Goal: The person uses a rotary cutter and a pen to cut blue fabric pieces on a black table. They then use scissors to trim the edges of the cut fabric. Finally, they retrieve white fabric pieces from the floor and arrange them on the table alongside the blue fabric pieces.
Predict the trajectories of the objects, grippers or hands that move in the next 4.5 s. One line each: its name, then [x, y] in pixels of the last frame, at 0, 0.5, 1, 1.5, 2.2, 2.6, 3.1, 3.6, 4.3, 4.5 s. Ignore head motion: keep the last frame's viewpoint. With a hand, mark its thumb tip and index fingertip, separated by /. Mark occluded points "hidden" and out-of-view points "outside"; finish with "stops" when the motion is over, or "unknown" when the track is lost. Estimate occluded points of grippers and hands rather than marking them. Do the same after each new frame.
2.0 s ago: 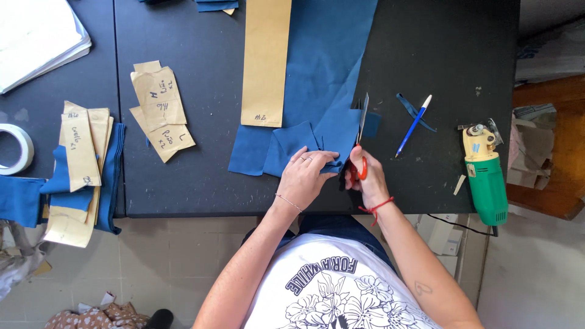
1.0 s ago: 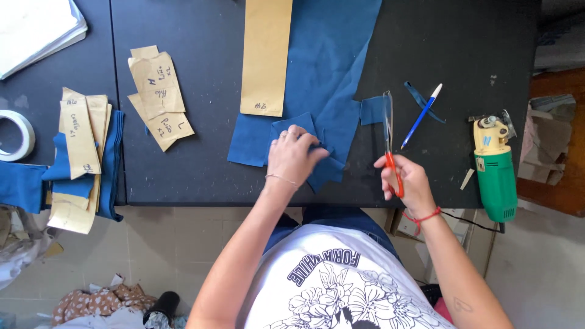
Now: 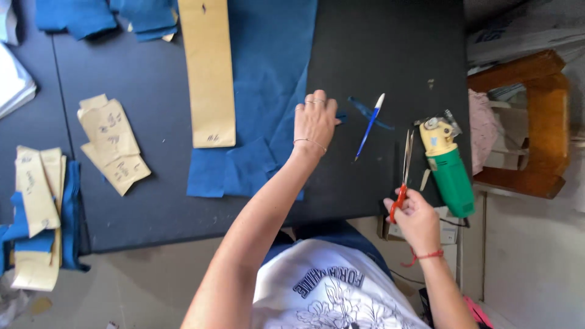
orange-handled scissors: [404, 181] [397, 167] [402, 167] stops
large blue fabric sheet: [265, 96] [265, 96] [265, 96] [265, 96] [265, 96] [265, 96] [261, 95] [264, 90] [260, 152] [264, 149]
small square blue scrap: [339, 117] [344, 102] [126, 268] outside hidden hidden hidden hidden hidden hidden
thin blue fabric offcut: [367, 112] [354, 103] [143, 247] hidden hidden hidden hidden hidden hidden hidden
long tan paper pattern: [209, 69] [209, 69] [209, 69] [157, 98] [73, 141] [82, 143] stops
roll of white tape: outside outside outside outside outside [52, 140] [74, 136] stops
left hand: [337, 124]/[328, 106] [342, 112]/[336, 107] [132, 264]/[128, 266] outside outside [52, 162]/[38, 165] [229, 191]/[218, 169] [214, 100]/[176, 47] [200, 132]/[196, 127] [205, 144]/[160, 120]
right hand: [384, 202]/[396, 192] [395, 191]/[402, 174] [244, 170]/[235, 159] [141, 155]/[106, 136] [58, 234]/[46, 218] [164, 212]/[158, 199] [257, 208]/[260, 204] [273, 62]/outside [311, 143]/[309, 134] [309, 140]/[328, 129]

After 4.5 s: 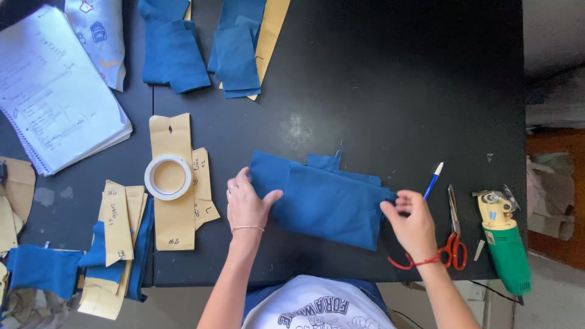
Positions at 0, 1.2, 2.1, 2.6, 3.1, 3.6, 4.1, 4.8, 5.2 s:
large blue fabric sheet: [324, 199] [426, 163] [497, 147] [497, 147] hidden hidden hidden hidden hidden
small tan paper scrap: [479, 250] [479, 250] [482, 249] [338, 215] outside outside hidden hidden hidden
left hand: [282, 196]/[245, 170] [357, 247]/[364, 212] [333, 269]/[343, 249] [258, 295]/[263, 273] outside outside outside outside unknown
right hand: [382, 205]/[400, 195] [447, 182]/[451, 181] [481, 260]/[485, 261] [342, 237]/[340, 232] outside outside outside outside outside

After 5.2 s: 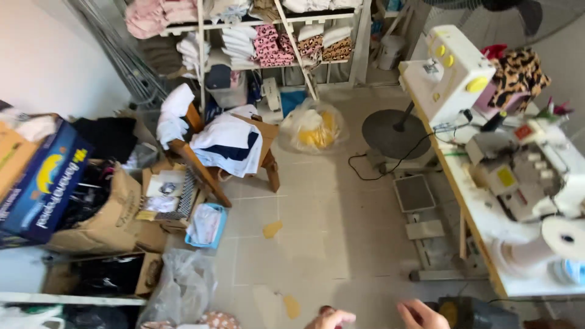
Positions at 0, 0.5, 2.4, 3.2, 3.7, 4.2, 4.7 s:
folded white fabric: hidden hidden [274, 75] [227, 195] [153, 294] outside outside
right hand: [401, 305]/[400, 309] [342, 135]/[340, 140] [279, 73]/[278, 75] [216, 183]/[194, 190] [150, 282]/[136, 300] outside outside

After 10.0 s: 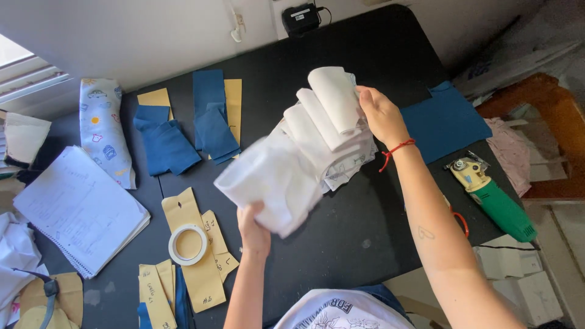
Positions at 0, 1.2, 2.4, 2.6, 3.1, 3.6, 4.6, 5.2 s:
folded white fabric: [334, 101] [364, 100] [342, 224] [342, 232] [345, 229] [343, 229] [305, 246] [272, 271]
folded white garment pieces: [270, 183] [315, 227] [258, 172] stops
folded white fabric: hidden hidden hidden hidden hidden hidden [349, 227] [336, 229]
stack of cut blue fabric pieces: [165, 141] [165, 141] [165, 141] [165, 141] [170, 139] [170, 140] [222, 222] [210, 240]
left hand: [265, 204]/[257, 185] [343, 160]/[335, 128] [250, 194]/[233, 181] [205, 188]/[193, 178] [179, 159]/[166, 167] [168, 157]/[149, 154] [212, 239]/[200, 223] [187, 270]/[169, 268]
right hand: [363, 89]/[356, 88] [365, 115]/[377, 105] [337, 257]/[354, 226] [341, 260]/[356, 223] [340, 259]/[357, 224] [337, 255]/[355, 221] [313, 271]/[310, 242] [265, 285]/[269, 267]

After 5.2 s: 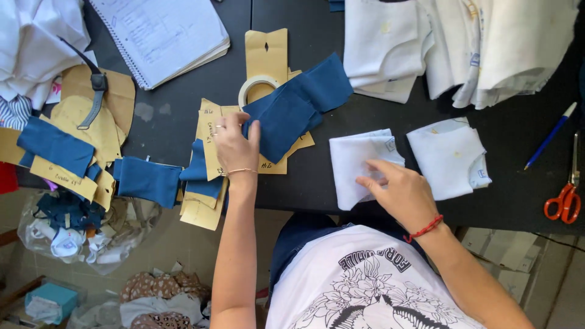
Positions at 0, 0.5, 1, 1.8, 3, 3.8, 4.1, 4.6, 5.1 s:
small blue fabric rectangle: hidden [281, 126] [384, 152] [368, 155] stops
small blue fabric rectangle: hidden hidden [287, 112] [448, 153] [454, 153] stops
blue fabric strip: hidden hidden hidden hidden [414, 158] [412, 165] [405, 169] [394, 172] [394, 172]
blue fabric strip: hidden hidden hidden hidden hidden hidden [363, 170] [302, 175] [402, 175]
left hand: [261, 128]/[246, 116] [273, 131]/[253, 122] [276, 120]/[271, 120] [279, 147]/[266, 145] [395, 180]/[390, 174] [394, 180]/[390, 180] [364, 178]/[365, 178] [271, 181]/[272, 185] [339, 182]/[336, 186]
right hand: [358, 179]/[365, 162] [286, 123]/[293, 110] [371, 164]/[377, 154] [430, 164]/[440, 150] [402, 169]/[404, 157] [397, 181]/[406, 165] [414, 175]/[424, 157] [337, 170]/[348, 170] [443, 179]/[448, 180]

